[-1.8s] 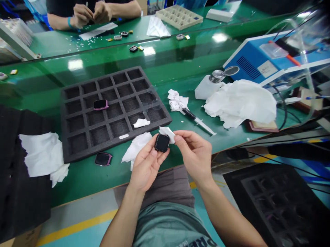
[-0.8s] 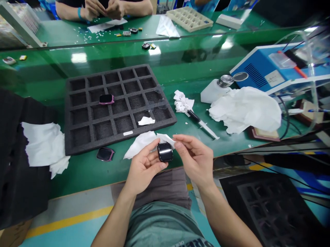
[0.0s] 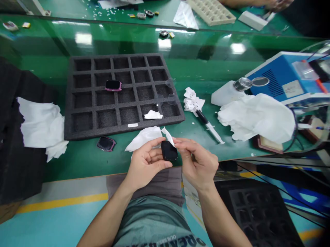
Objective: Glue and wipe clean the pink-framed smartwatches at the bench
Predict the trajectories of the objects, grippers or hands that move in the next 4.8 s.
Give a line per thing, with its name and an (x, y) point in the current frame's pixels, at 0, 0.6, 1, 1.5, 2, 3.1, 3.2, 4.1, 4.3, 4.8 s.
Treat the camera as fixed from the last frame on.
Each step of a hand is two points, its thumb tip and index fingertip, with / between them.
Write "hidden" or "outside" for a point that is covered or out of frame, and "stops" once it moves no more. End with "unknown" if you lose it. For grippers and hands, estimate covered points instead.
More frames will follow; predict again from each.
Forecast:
black smartwatch: (169, 151) (163, 146) (163, 144) (166, 146) (171, 151) (171, 158) (171, 160) (164, 151) (165, 149) (188, 140)
small glue-stained white wipe: (169, 137) (172, 147) (188, 142) (186, 135) (176, 137) (174, 145) (174, 146) (173, 161) (189, 154) (192, 146)
left hand: (174, 164)/(166, 140) (172, 157)/(160, 135) (170, 157)/(158, 133) (171, 159)/(159, 134) (176, 163)/(168, 140) (180, 171)/(175, 144) (180, 172)/(175, 144) (173, 166)/(170, 146) (169, 160)/(162, 141) (183, 145)/(180, 133)
right hand: (180, 148)/(173, 148) (181, 159)/(176, 158) (203, 140)/(199, 135) (200, 137)/(198, 135) (187, 144)/(181, 142) (183, 148)/(181, 148) (182, 149)/(181, 150) (186, 157)/(183, 159) (200, 148)/(197, 150) (202, 139)/(197, 139)

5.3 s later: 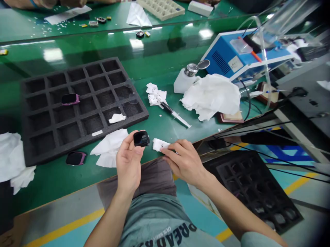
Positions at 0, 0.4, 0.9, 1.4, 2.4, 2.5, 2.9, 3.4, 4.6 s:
black smartwatch: (141, 139) (157, 143) (154, 150) (145, 149) (153, 149) (153, 150) (152, 136) (145, 140) (145, 140)
small glue-stained white wipe: (161, 145) (166, 149) (157, 134) (149, 145) (149, 140) (147, 141) (179, 128) (163, 145) (173, 133)
left hand: (144, 143)/(142, 133) (160, 152)/(153, 134) (157, 164)/(150, 140) (153, 159)/(143, 139) (160, 158)/(150, 139) (159, 156)/(152, 140) (153, 144)/(150, 130) (158, 144)/(159, 147) (109, 147)/(139, 135)
right hand: (165, 156)/(160, 153) (170, 146)/(171, 148) (167, 137)/(163, 136) (160, 154)/(152, 154) (159, 145)/(152, 144) (158, 148)/(152, 149) (190, 124)/(185, 124) (171, 141)/(165, 134) (181, 133)/(179, 134)

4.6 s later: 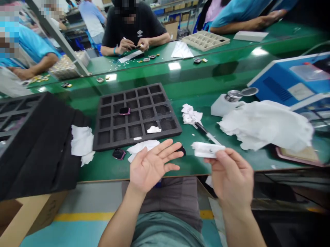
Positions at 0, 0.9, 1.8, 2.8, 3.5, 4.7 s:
pink-framed smartwatch: (124, 111) (123, 113) (123, 113) (180, 153) (171, 156) (172, 165)
small glue-stained white wipe: (208, 150) (199, 147) (198, 147) (194, 134) (174, 135) (177, 131)
left hand: (152, 146)/(174, 143) (118, 121)/(119, 110) (122, 120)/(120, 103) (182, 162)/(167, 140) (176, 176)/(168, 146) (172, 181)/(169, 154)
right hand: (217, 151)/(215, 152) (205, 148)/(207, 149) (204, 148)/(206, 148) (202, 139)/(195, 136) (184, 136)/(181, 139) (185, 134)/(181, 133)

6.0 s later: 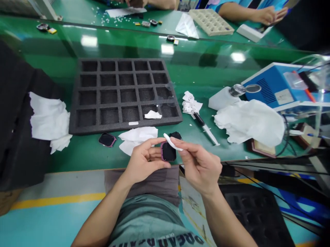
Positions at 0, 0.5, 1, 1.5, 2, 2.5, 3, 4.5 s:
pink-framed smartwatch: (169, 152) (165, 151) (163, 144) (164, 146) (164, 148) (167, 153) (168, 157) (160, 160)
small glue-stained white wipe: (172, 142) (168, 144) (182, 156) (185, 138) (171, 138) (168, 144) (167, 157) (183, 144)
left hand: (173, 168)/(167, 142) (172, 167)/(163, 143) (171, 160)/(160, 137) (169, 162)/(160, 137) (170, 163)/(160, 140) (174, 169)/(164, 148) (177, 175)/(168, 150) (155, 175)/(159, 149)
right hand: (179, 151)/(173, 146) (176, 155)/(169, 150) (189, 158)/(186, 157) (196, 137)/(190, 134) (178, 142)/(171, 137) (176, 145)/(169, 145) (175, 150)/(168, 155) (190, 137)/(185, 139)

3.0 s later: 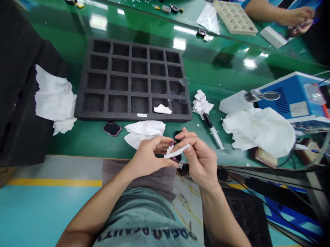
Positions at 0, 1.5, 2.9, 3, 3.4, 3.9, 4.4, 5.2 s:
pink-framed smartwatch: (175, 152) (170, 154) (164, 142) (164, 142) (170, 146) (176, 152) (172, 152) (172, 145)
small glue-stained white wipe: (176, 152) (193, 141) (179, 138) (180, 138) (182, 139) (191, 137) (179, 144) (179, 148)
left hand: (183, 170)/(175, 145) (164, 168)/(168, 143) (155, 142)/(171, 136) (156, 144)/(171, 136) (164, 154)/(172, 138) (174, 170)/(175, 142) (175, 171)/(171, 142) (176, 155)/(170, 137)
right hand: (185, 145)/(177, 150) (203, 134)/(195, 136) (182, 137)/(178, 138) (184, 135)/(180, 138) (190, 136)/(182, 138) (193, 139)/(192, 134) (185, 149)/(178, 150) (183, 149)/(179, 147)

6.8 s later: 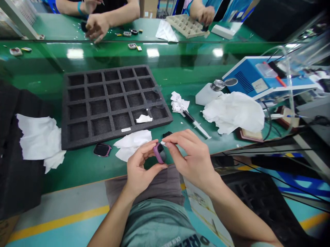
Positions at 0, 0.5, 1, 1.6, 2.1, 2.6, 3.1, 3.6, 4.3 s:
pink-framed smartwatch: (159, 153) (158, 155) (156, 155) (151, 154) (148, 151) (154, 155) (154, 152) (156, 155) (153, 149)
small glue-stained white wipe: (163, 143) (156, 148) (155, 153) (156, 158) (172, 149) (158, 155) (177, 145) (160, 143) (172, 149)
left hand: (168, 168)/(156, 146) (167, 171)/(155, 145) (165, 173)/(154, 145) (161, 171)/(149, 145) (153, 167)/(143, 142) (164, 172)/(151, 146) (162, 169)/(147, 145) (163, 171)/(149, 148) (163, 162)/(145, 145)
right hand: (170, 142)/(162, 145) (164, 145)/(157, 150) (163, 151)/(159, 160) (165, 160)/(173, 178) (177, 151)/(179, 157) (168, 161)/(158, 172) (181, 150)/(180, 152) (167, 147)/(158, 152) (172, 147)/(180, 142)

